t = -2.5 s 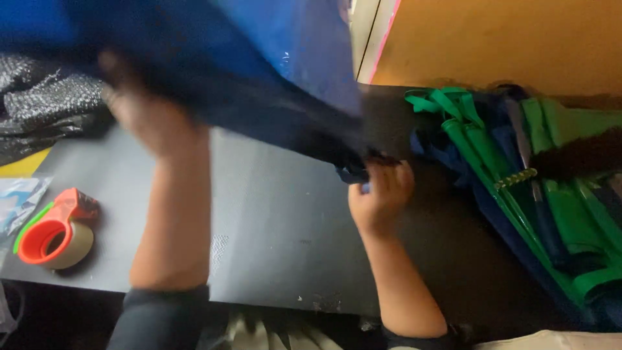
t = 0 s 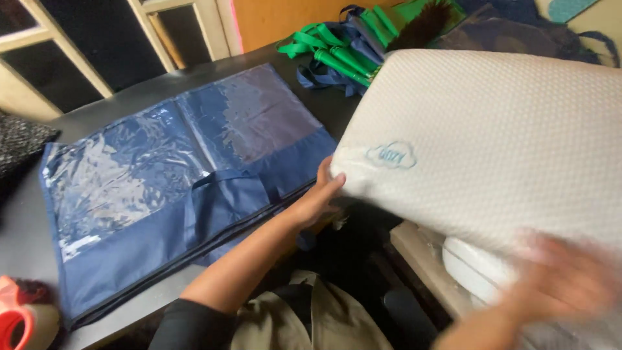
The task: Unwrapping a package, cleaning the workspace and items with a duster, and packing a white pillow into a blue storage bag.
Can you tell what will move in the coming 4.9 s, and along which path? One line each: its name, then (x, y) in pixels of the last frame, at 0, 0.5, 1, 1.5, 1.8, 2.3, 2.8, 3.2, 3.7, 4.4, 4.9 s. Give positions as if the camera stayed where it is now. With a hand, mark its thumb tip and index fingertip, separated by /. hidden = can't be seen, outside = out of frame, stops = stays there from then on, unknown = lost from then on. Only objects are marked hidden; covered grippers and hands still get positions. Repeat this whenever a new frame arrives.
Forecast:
white textured pillow: (496, 151) (457, 164) (181, 164) (190, 155) stops
dark feather duster: (418, 29) (418, 29) (418, 29) (418, 29) (409, 44) (120, 107) (123, 169) (115, 166) (188, 186) (205, 92) (208, 98)
left hand: (341, 175)/(329, 156) (290, 155)/(295, 151) (73, 262)/(76, 253) (56, 253)/(70, 246) (59, 254)/(73, 250) (15, 225)/outside (39, 239)/outside (39, 244)/outside (37, 241)/(5, 225) (57, 227)/(62, 218) (62, 224)/(72, 218)
right hand: (547, 241)/(549, 250) (613, 221)/(593, 213) (296, 126)/(305, 112) (363, 67)/(378, 50) (377, 84)/(394, 77) (269, 108)/(260, 93) (243, 127)/(235, 120) (242, 129)/(234, 122) (287, 121)/(278, 115) (297, 98)/(291, 93) (298, 97)/(291, 94)

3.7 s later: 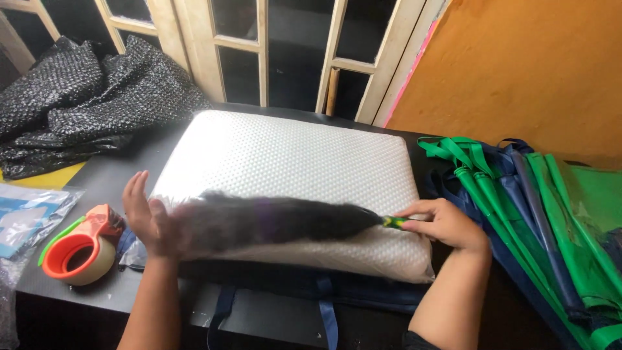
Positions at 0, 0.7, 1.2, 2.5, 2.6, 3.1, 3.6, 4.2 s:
dark feather duster: (277, 221) (343, 149) (342, 156) (403, 153) (337, 199) (340, 208) (520, 195) (518, 193)
left hand: (152, 203)/(144, 173) (171, 194)/(178, 187) (175, 194)/(183, 191) (173, 197)/(184, 193) (172, 198)/(183, 194) (172, 198)/(183, 195) (148, 214)/(147, 215) (47, 225)/(110, 176)
right hand: (400, 222)/(394, 209) (421, 202)/(417, 193) (423, 203)/(416, 194) (463, 216)/(459, 207) (451, 228)/(442, 219) (454, 231)/(443, 222) (511, 242)/(530, 241) (439, 202)/(429, 199)

